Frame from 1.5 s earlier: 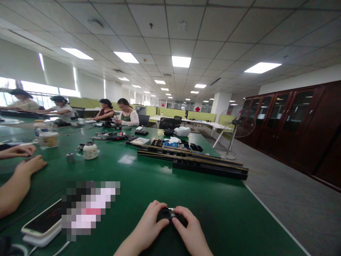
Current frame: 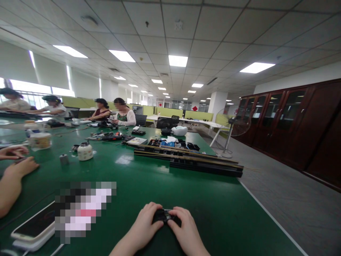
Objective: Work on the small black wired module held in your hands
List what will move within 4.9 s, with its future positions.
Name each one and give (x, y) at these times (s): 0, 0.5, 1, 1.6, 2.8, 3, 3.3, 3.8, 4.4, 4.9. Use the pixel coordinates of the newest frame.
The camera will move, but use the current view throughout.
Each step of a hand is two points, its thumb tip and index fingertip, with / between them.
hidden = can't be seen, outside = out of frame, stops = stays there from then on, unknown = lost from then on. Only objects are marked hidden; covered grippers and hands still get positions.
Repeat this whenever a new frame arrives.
small silver and black plug-in part: (167, 215) (168, 215) (184, 200) (203, 194) (167, 215) stops
right hand: (170, 221)/(168, 214) (171, 219)/(168, 213) (184, 203)/(185, 196) (202, 198)/(203, 191) (170, 223)/(166, 216) (170, 223)/(166, 215) (170, 222)/(165, 215) (170, 225)/(166, 216) (174, 222)/(170, 208) (174, 223)/(169, 209)

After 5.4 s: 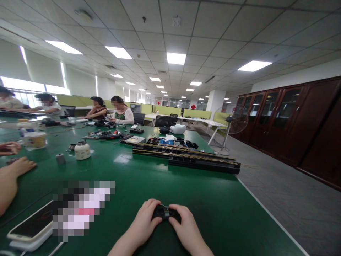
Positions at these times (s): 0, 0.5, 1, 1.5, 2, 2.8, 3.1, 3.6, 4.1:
small silver and black plug-in part: (167, 212) (167, 214) (167, 213) (167, 213) (167, 213) (186, 196) (194, 193) (181, 202) (167, 211)
right hand: (173, 219)/(169, 207) (169, 221)/(167, 209) (170, 220)/(167, 212) (170, 220)/(167, 213) (170, 219)/(167, 213) (187, 199)/(186, 192) (193, 196)/(194, 188) (183, 204)/(181, 197) (170, 214)/(168, 209)

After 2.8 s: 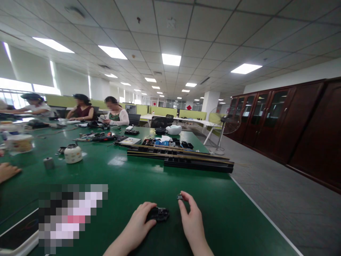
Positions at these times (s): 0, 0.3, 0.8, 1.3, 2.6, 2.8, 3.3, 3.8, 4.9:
small black module: (159, 214) (158, 214) (158, 214) (157, 215) (159, 215) (159, 214) (160, 212) (162, 204) (160, 211)
small silver and black plug-in part: (180, 197) (188, 194) (176, 203) (162, 212) (161, 214) (160, 214) (161, 212) (163, 204) (164, 210)
left hand: (152, 222)/(158, 206) (152, 222)/(157, 206) (152, 223)/(158, 207) (152, 223)/(158, 207) (151, 223)/(155, 201) (151, 222)/(156, 206) (153, 218)/(156, 203) (157, 204)/(158, 194) (154, 217)/(158, 205)
right hand: (181, 199)/(181, 193) (187, 197)/(189, 189) (177, 205)/(175, 198) (165, 216)/(162, 211) (167, 222)/(163, 209) (167, 222)/(163, 209) (168, 220)/(163, 208) (168, 210)/(167, 198) (166, 216)/(163, 208)

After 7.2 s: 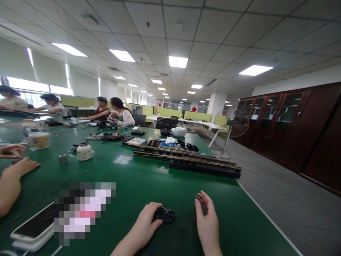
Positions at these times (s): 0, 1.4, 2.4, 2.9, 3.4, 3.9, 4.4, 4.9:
small black module: (164, 215) (162, 216) (163, 216) (163, 217) (164, 215) (166, 208) (168, 207) (169, 205)
small silver and black plug-in part: (198, 197) (166, 217) (166, 216) (166, 217) (166, 215) (168, 208) (169, 206) (171, 204)
left hand: (159, 221)/(163, 207) (158, 223)/(164, 208) (158, 224)/(162, 206) (158, 224)/(163, 213) (158, 223)/(163, 205) (161, 215)/(161, 197) (166, 210)/(163, 201) (165, 209)/(163, 197)
right hand: (197, 200)/(200, 193) (168, 222)/(166, 215) (169, 222)/(167, 216) (168, 224)/(167, 217) (172, 224)/(169, 212) (172, 215)/(172, 206) (172, 210)/(174, 202) (174, 208)/(174, 201)

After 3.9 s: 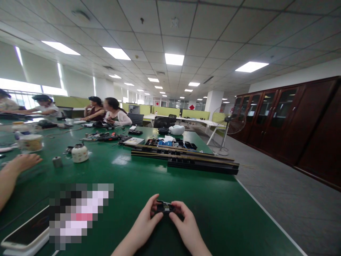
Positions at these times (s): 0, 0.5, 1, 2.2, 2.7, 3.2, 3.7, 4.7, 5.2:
small black module: (165, 208) (167, 206) (168, 204) (165, 214) stops
small silver and black plug-in part: (166, 207) (168, 205) (169, 203) (167, 213) (166, 214) (167, 215) (167, 215) (167, 215) (178, 203)
left hand: (160, 214)/(160, 197) (164, 209)/(162, 200) (164, 208)/(161, 196) (157, 218)/(161, 204) (157, 221)/(161, 206) stops
right hand: (171, 214)/(170, 205) (171, 209)/(173, 201) (172, 207)/(173, 200) (172, 219)/(169, 208) (169, 219)/(167, 212) (169, 222)/(167, 215) (169, 222)/(167, 215) (170, 220)/(167, 214) (179, 206)/(178, 198)

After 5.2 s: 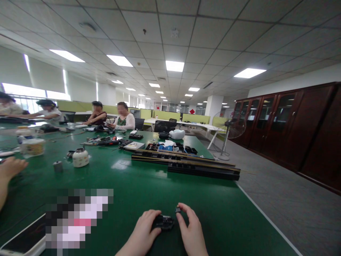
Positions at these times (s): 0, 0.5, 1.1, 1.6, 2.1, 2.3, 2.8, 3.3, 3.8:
small silver and black plug-in part: (178, 210) (191, 204) (191, 204) (171, 220) (167, 224) (167, 225) (165, 222) stops
left hand: (156, 232)/(162, 215) (157, 231)/(162, 216) (156, 231)/(162, 216) (155, 230)/(162, 215) (155, 231)/(162, 215) (155, 231)/(162, 215) (155, 234)/(160, 210) (156, 226)/(160, 208) (155, 229)/(162, 214)
right hand: (179, 213)/(178, 205) (191, 206)/(190, 199) (191, 207)/(190, 200) (174, 226)/(170, 218) (168, 233)/(165, 226) (170, 233)/(166, 224) (173, 232)/(168, 218) (173, 227)/(171, 212) (172, 231)/(171, 210)

